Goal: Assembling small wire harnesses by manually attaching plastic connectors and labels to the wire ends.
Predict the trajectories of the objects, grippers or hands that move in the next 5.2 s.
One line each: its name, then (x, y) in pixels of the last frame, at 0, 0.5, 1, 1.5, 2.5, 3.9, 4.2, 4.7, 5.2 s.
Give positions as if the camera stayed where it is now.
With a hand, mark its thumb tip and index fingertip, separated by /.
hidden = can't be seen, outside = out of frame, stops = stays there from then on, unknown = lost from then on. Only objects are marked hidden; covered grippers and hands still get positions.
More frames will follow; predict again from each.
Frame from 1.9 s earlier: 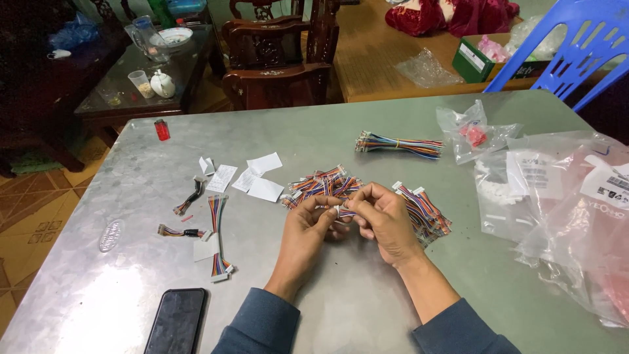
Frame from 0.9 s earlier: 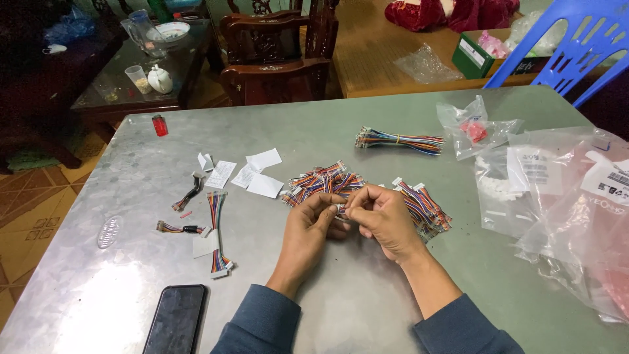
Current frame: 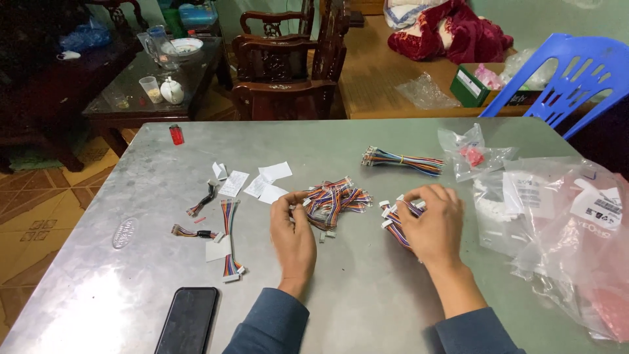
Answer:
multicolored wire harness: (413, 207) (408, 220) hidden hidden hidden hidden hidden hidden hidden
multicolored wire harness: hidden (330, 211) (353, 199) (352, 199) (362, 200) (353, 207) stops
left hand: (297, 209)/(306, 197) (307, 218)/(318, 205) (325, 215)/(333, 209) (339, 214)/(343, 218) (335, 209)/(339, 204) (338, 213)/(344, 207) (344, 211)/(347, 209) (345, 221)/(346, 204) (345, 221)/(347, 207)
right hand: (402, 206)/(408, 204) (340, 221)/(328, 215) (355, 215)/(359, 199) (353, 210)/(355, 213) (353, 213)/(357, 211) (350, 218)/(353, 217) (350, 218)/(354, 211) (357, 221)/(362, 217) (353, 223)/(360, 219)

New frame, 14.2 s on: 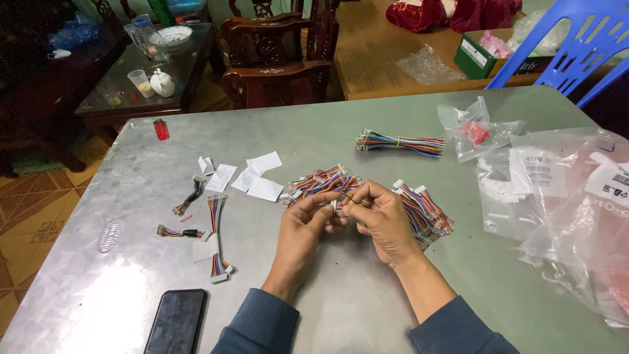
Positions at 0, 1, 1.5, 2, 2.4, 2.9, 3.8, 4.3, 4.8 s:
multicolored wire harness: (344, 205) (344, 205) (343, 208) (342, 208) (343, 206) (397, 192) hidden hidden hidden
multicolored wire harness: hidden hidden hidden hidden hidden hidden (349, 190) (339, 186) (362, 191)
small white plastic connector: (334, 206) (335, 206) (334, 206) (334, 205) (336, 205) (378, 192) hidden hidden hidden
left hand: (330, 207)/(338, 193) (330, 207)/(339, 194) (331, 209)/(339, 195) (331, 208)/(339, 195) (331, 209)/(340, 193) (296, 213)/(301, 190) (329, 205)/(331, 192) (327, 205)/(333, 204) (327, 237)/(330, 227)
right hand: (343, 211)/(351, 207) (339, 208)/(347, 201) (345, 207)/(351, 207) (344, 211)/(349, 208) (339, 210)/(348, 206) (388, 190)/(387, 185) (360, 188)/(362, 187) (339, 197)/(342, 204) (351, 187)/(352, 186)

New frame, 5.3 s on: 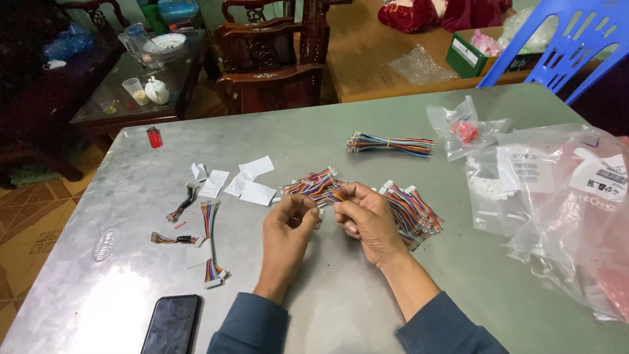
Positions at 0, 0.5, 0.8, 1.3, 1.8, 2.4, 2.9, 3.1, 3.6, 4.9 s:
left hand: (317, 212)/(316, 205) (317, 204)/(318, 196) (319, 204)/(320, 194) (316, 204)/(322, 189) (316, 203)/(321, 189) (314, 207)/(320, 196) (319, 203)/(323, 199) (320, 207)/(323, 195) (321, 210)/(324, 191) (321, 204)/(325, 201)
right hand: (334, 204)/(336, 198) (331, 207)/(332, 201) (327, 208)/(330, 203) (324, 207)/(328, 202) (326, 209)/(328, 204) (323, 218)/(326, 209) (323, 209)/(328, 203) (329, 210)/(332, 204) (332, 214)/(339, 211) (329, 211)/(334, 206)

